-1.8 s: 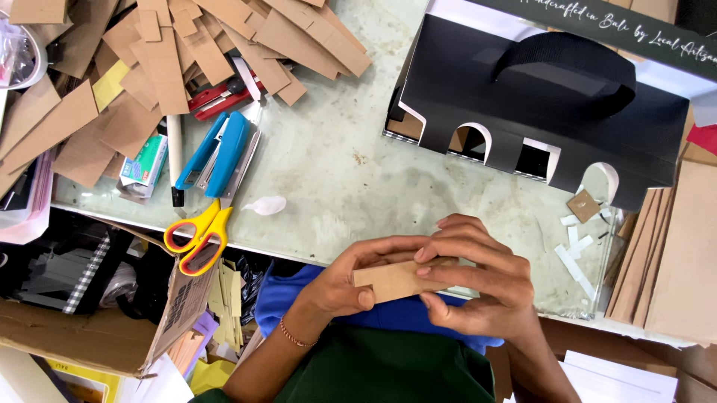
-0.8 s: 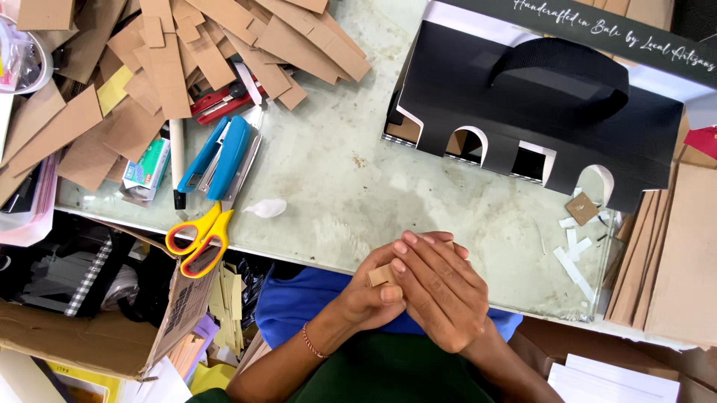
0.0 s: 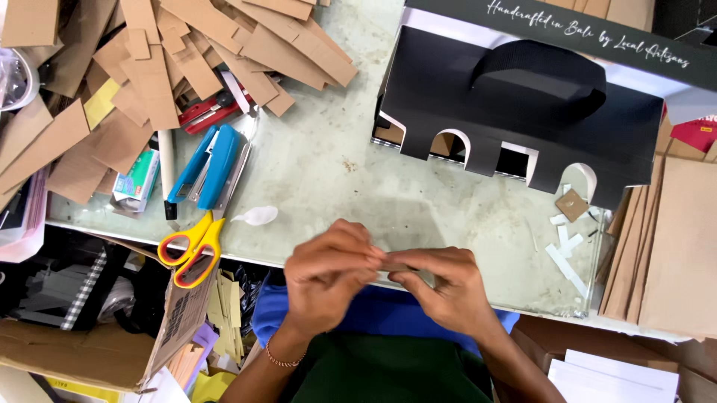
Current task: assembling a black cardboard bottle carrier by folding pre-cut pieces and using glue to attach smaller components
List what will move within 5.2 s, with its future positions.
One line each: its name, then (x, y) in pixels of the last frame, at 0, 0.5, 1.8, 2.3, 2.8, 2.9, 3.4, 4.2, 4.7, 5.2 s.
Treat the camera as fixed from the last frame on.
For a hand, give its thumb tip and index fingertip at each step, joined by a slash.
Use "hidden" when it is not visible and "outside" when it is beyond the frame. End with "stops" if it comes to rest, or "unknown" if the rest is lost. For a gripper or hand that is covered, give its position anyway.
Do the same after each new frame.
notched layered cardboard piece: (387, 265) (383, 251) (410, 236) (401, 232) (400, 237) (402, 237) (401, 245) (397, 245) stops
left hand: (381, 271)/(379, 264) (367, 250)/(371, 240) (385, 238)/(385, 236) (384, 239)/(383, 234) (374, 239)/(375, 235) (376, 240)/(379, 232) (378, 250)/(376, 249) (379, 246)/(382, 247) stops
right hand: (394, 274)/(388, 258) (398, 262)/(399, 250) (435, 243)/(436, 236) (428, 233)/(420, 227) (425, 238)/(421, 234) (424, 237)/(422, 231) (425, 240)/(417, 238) (421, 241)/(414, 241) (419, 242)/(411, 242) (410, 253)/(408, 240)

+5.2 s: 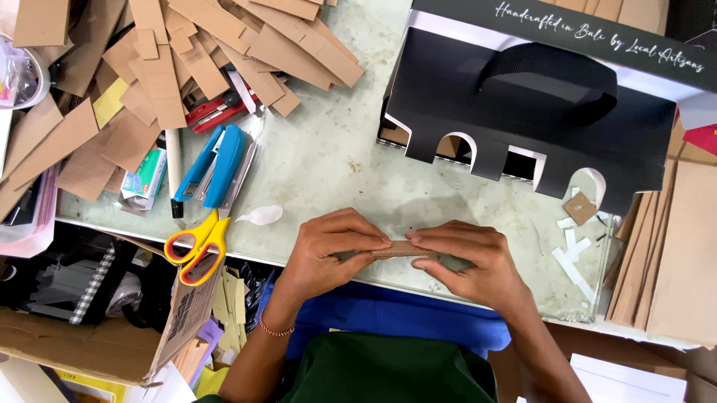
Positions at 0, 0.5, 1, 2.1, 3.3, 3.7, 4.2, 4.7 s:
notched layered cardboard piece: (398, 249) (394, 241) (395, 240) (401, 240) (407, 227) stops
small white glue bottle: (263, 215) (263, 215) (263, 215) (263, 215) (371, 273) (377, 266) stops
left hand: (385, 246)/(390, 248) (391, 256)/(388, 228) (390, 255)/(385, 226) (272, 255)/(200, 189) (401, 269)/(389, 255) (405, 260)/(395, 248) stops
right hand: (414, 258)/(412, 245) (420, 247)/(417, 244) (421, 244)/(417, 243) (411, 263)/(418, 236) (427, 253)/(439, 216) (433, 251)/(440, 216) stops

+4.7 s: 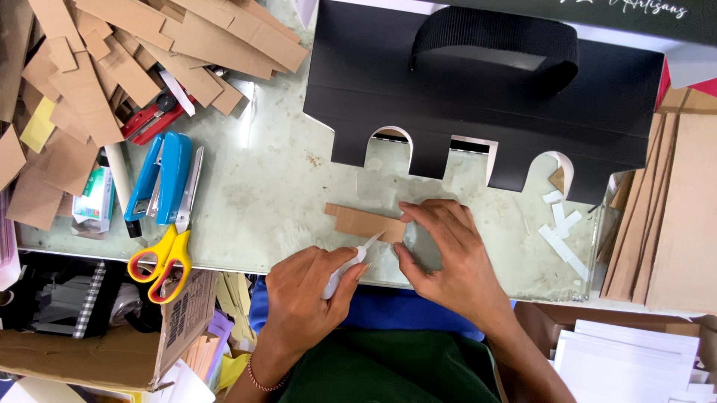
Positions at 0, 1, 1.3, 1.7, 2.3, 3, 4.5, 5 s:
small white glue bottle: (343, 270) (337, 269) (322, 265) (291, 254) (343, 268) (321, 270) (305, 261) (202, 225)
left hand: (363, 263)/(355, 254) (356, 261)/(349, 254) (338, 254)/(333, 249) (303, 241)/(298, 240) (359, 260)/(352, 255) (336, 263)/(329, 259) (308, 257)/(315, 244) (206, 228)/(194, 218)
right hand: (397, 244)/(401, 210) (396, 245)/(400, 216) (393, 246)/(399, 216) (390, 246)/(398, 215) (390, 245)/(398, 213) (390, 246)/(396, 214) (390, 245)/(395, 213) (332, 246)/(324, 215)

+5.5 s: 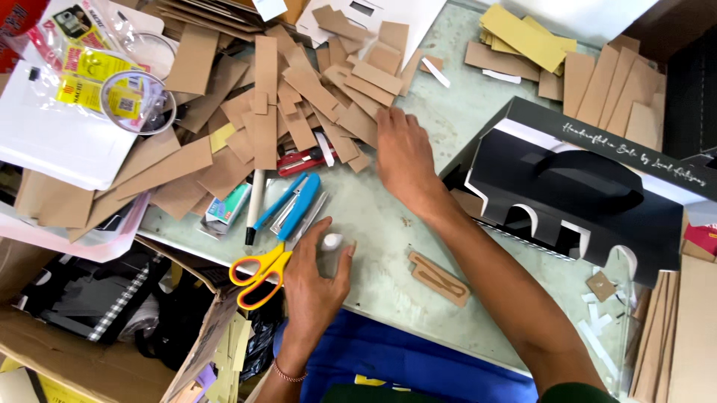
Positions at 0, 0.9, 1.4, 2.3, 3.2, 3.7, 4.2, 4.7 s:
small notched cardboard piece: hidden hidden hidden (367, 164) (415, 222) (455, 277) (454, 280) (444, 268)
long slotted cardboard strip: hidden (348, 128) (351, 116) (331, 149) stops
left hand: (349, 247)/(330, 223) (355, 246)/(335, 223) (355, 250)/(334, 227) (353, 251)/(337, 229) (333, 289)/(301, 255) (436, 272)/(435, 258) (424, 264)/(421, 261) (410, 247)/(415, 238)
right hand: (385, 153)/(384, 120) (389, 145)/(382, 137) (374, 145)/(385, 149) (372, 159)/(374, 159) (417, 229)/(416, 219) (450, 293)/(459, 278) (449, 293)/(457, 277) (441, 278)/(447, 265)

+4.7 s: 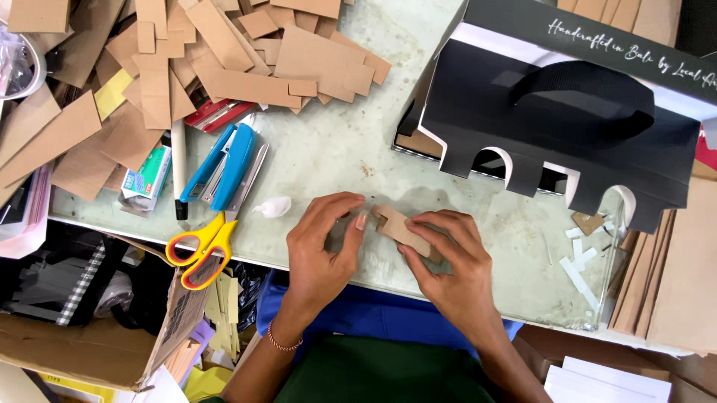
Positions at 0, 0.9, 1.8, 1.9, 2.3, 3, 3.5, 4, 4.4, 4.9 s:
notched layered cardboard piece: (412, 241) (406, 235) (420, 252) (420, 255) (419, 263) (418, 261) (414, 259) (414, 261) (415, 263) (399, 254)
small notched cardboard piece: (404, 229) (400, 230) (414, 250) (415, 253) (418, 263) (419, 261) (416, 260) (417, 262) (419, 264) (403, 257)
left hand: (360, 212)/(365, 200) (368, 212)/(375, 210) (379, 243)/(384, 217) (384, 252)/(391, 228) (386, 252)/(391, 238) (381, 250)/(387, 236) (376, 251)/(380, 237) (376, 255)/(378, 240) (377, 256)/(379, 245) (394, 257)/(381, 233)
right hand: (403, 241)/(407, 227) (397, 242)/(402, 223) (411, 261)/(413, 241) (409, 269)/(415, 248) (411, 280)/(419, 257) (424, 285)/(432, 265) (431, 282)/(435, 264) (431, 284)/(436, 262) (431, 287)/(436, 263) (414, 276)/(420, 265)

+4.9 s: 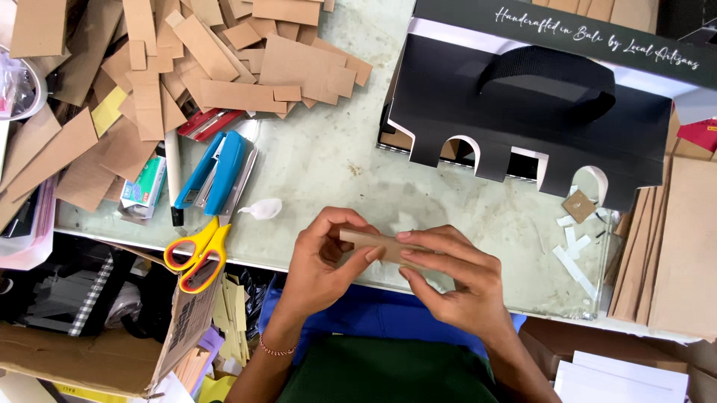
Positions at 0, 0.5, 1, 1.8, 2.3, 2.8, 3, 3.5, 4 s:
notched layered cardboard piece: (387, 249) (388, 246) (393, 253) (391, 257) (394, 272) (395, 275) (393, 272) (382, 244) (365, 231)
left hand: (379, 251)/(365, 228) (382, 258)/(367, 236) (391, 259)/(387, 249) (397, 279)/(385, 236) (402, 289)/(386, 253) (408, 295)/(399, 262) (402, 290)/(401, 252) (369, 261)/(364, 221) (147, 246)/(145, 240)
right hand: (399, 268)/(402, 256) (412, 260)/(418, 244) (410, 261)/(413, 246) (405, 272)/(408, 242) (408, 281)/(410, 252) (401, 279)/(414, 251) (400, 275)/(412, 249) (398, 257)/(404, 219) (370, 232)/(378, 222)

